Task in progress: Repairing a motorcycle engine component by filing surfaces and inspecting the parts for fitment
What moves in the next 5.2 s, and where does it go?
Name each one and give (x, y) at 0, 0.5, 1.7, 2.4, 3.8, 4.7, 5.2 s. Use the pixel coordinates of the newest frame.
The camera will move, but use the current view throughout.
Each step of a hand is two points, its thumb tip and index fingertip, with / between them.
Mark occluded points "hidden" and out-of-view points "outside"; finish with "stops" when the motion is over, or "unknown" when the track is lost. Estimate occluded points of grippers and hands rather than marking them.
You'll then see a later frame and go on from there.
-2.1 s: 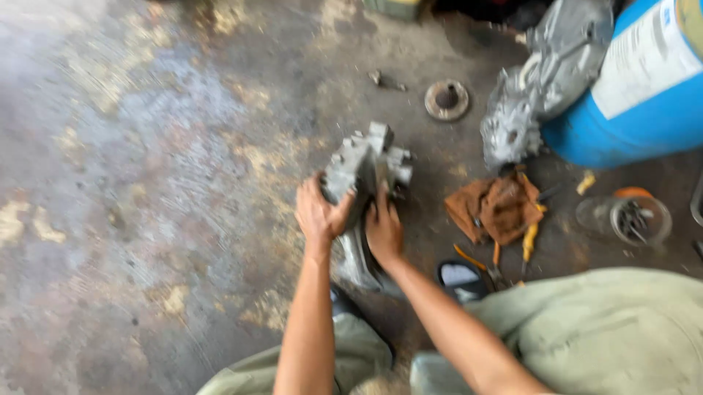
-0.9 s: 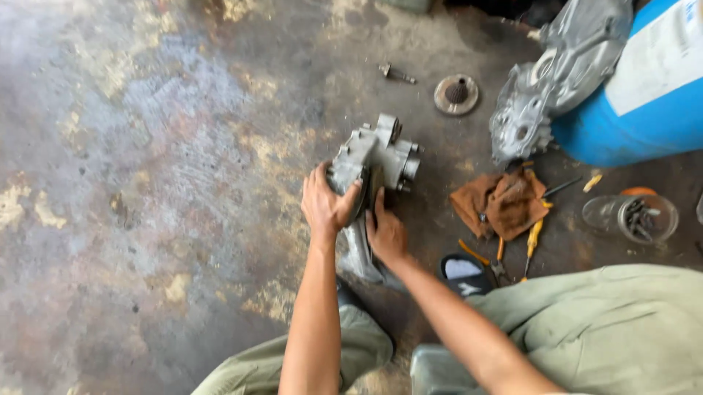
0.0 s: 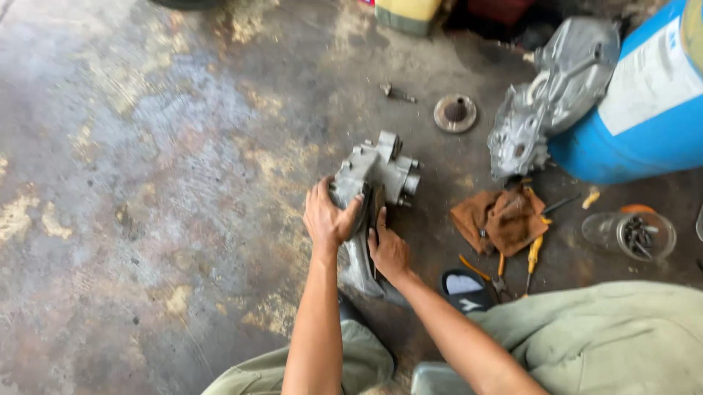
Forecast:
wooden-handled wire brush: (376, 208) (380, 206) (376, 197) (378, 198) (435, 169) (412, 185) (415, 196)
left hand: (359, 200)/(334, 182) (362, 203)/(336, 184) (363, 201)/(336, 184) (360, 202)/(334, 184) (362, 198)/(336, 181) (371, 200)/(343, 181) (373, 202)/(347, 183)
right hand: (372, 232)/(381, 208) (376, 229)/(385, 204) (375, 220)/(380, 197) (377, 220)/(379, 199) (431, 176)/(444, 166) (406, 192)/(411, 185) (411, 186)/(417, 183)

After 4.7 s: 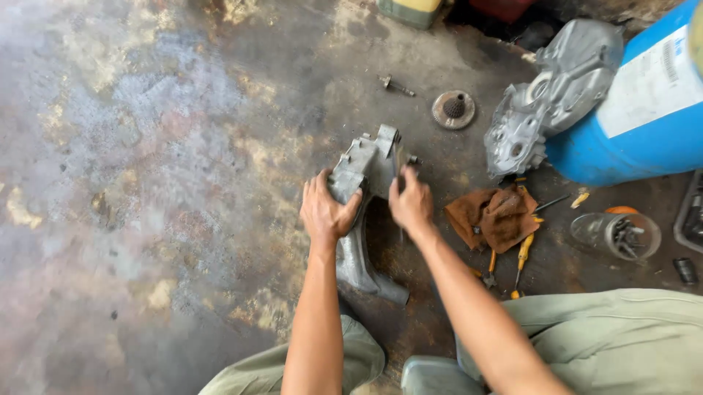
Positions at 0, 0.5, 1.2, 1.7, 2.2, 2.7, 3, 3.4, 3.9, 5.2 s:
wooden-handled wire brush: (399, 181) (401, 192) (393, 198) (387, 156) (391, 149) (416, 104) (395, 156) (390, 169) (385, 158) (390, 168)
right hand: (393, 189)/(398, 181) (397, 181)/(403, 178) (386, 193)/(394, 185) (389, 171)/(386, 162) (395, 171)/(395, 161) (421, 120)/(421, 109) (399, 168)/(401, 157) (389, 184)/(392, 172) (384, 174)/(387, 159) (390, 182)/(392, 170)

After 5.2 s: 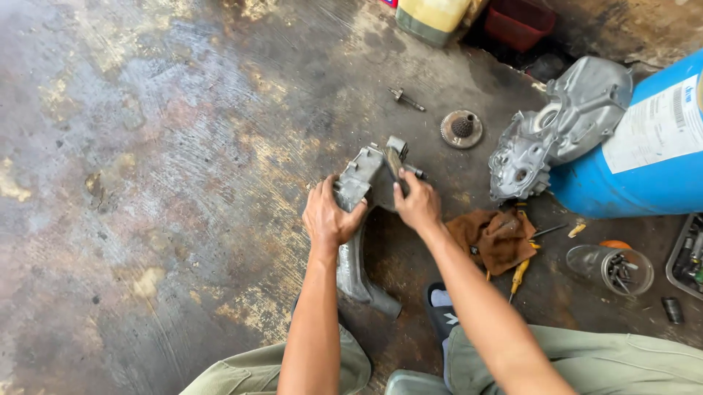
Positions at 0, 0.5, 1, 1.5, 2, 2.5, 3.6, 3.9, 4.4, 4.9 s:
wooden-handled wire brush: (398, 173) (408, 189) (412, 188) (400, 197) (450, 162) (441, 171) (422, 191) (427, 191) (439, 190) (414, 191)
grey engine casing with long curved arm: (360, 205) (363, 200) (365, 199) (366, 195) (369, 195) (371, 197) (369, 192) stops
left hand: (363, 204)/(337, 180) (362, 200)/(334, 175) (364, 198)/(336, 176) (368, 194)/(335, 174) (362, 201)/(347, 171) (363, 199)/(350, 172) (358, 192)/(348, 165) stops
right hand: (397, 188)/(400, 176) (413, 205)/(415, 192) (406, 195)/(410, 187) (395, 210)/(400, 196) (446, 176)/(450, 164) (442, 190)/(449, 169) (421, 202)/(426, 197) (425, 204)/(440, 190) (433, 203)/(445, 189) (421, 205)/(424, 192)

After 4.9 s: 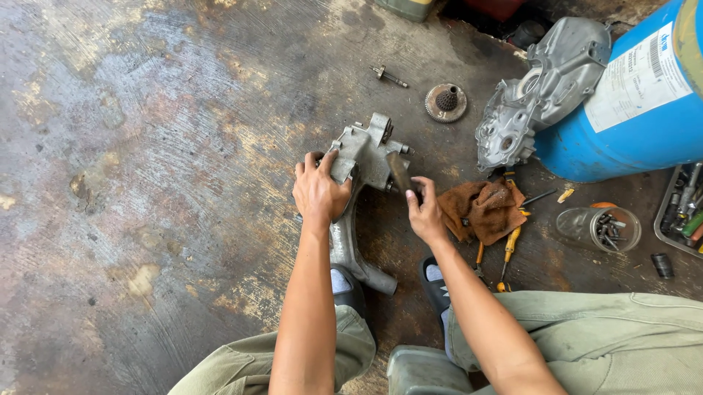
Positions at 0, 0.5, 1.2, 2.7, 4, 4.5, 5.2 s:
wooden-handled wire brush: (402, 179) (402, 190) (421, 189) (403, 190) (416, 162) (406, 192) (404, 188)
right hand: (410, 193)/(413, 180) (413, 201)/(422, 200) (437, 199)/(449, 196) (411, 201)/(420, 205) (425, 175)/(429, 184) (415, 203)/(425, 203) (410, 201)/(419, 203)

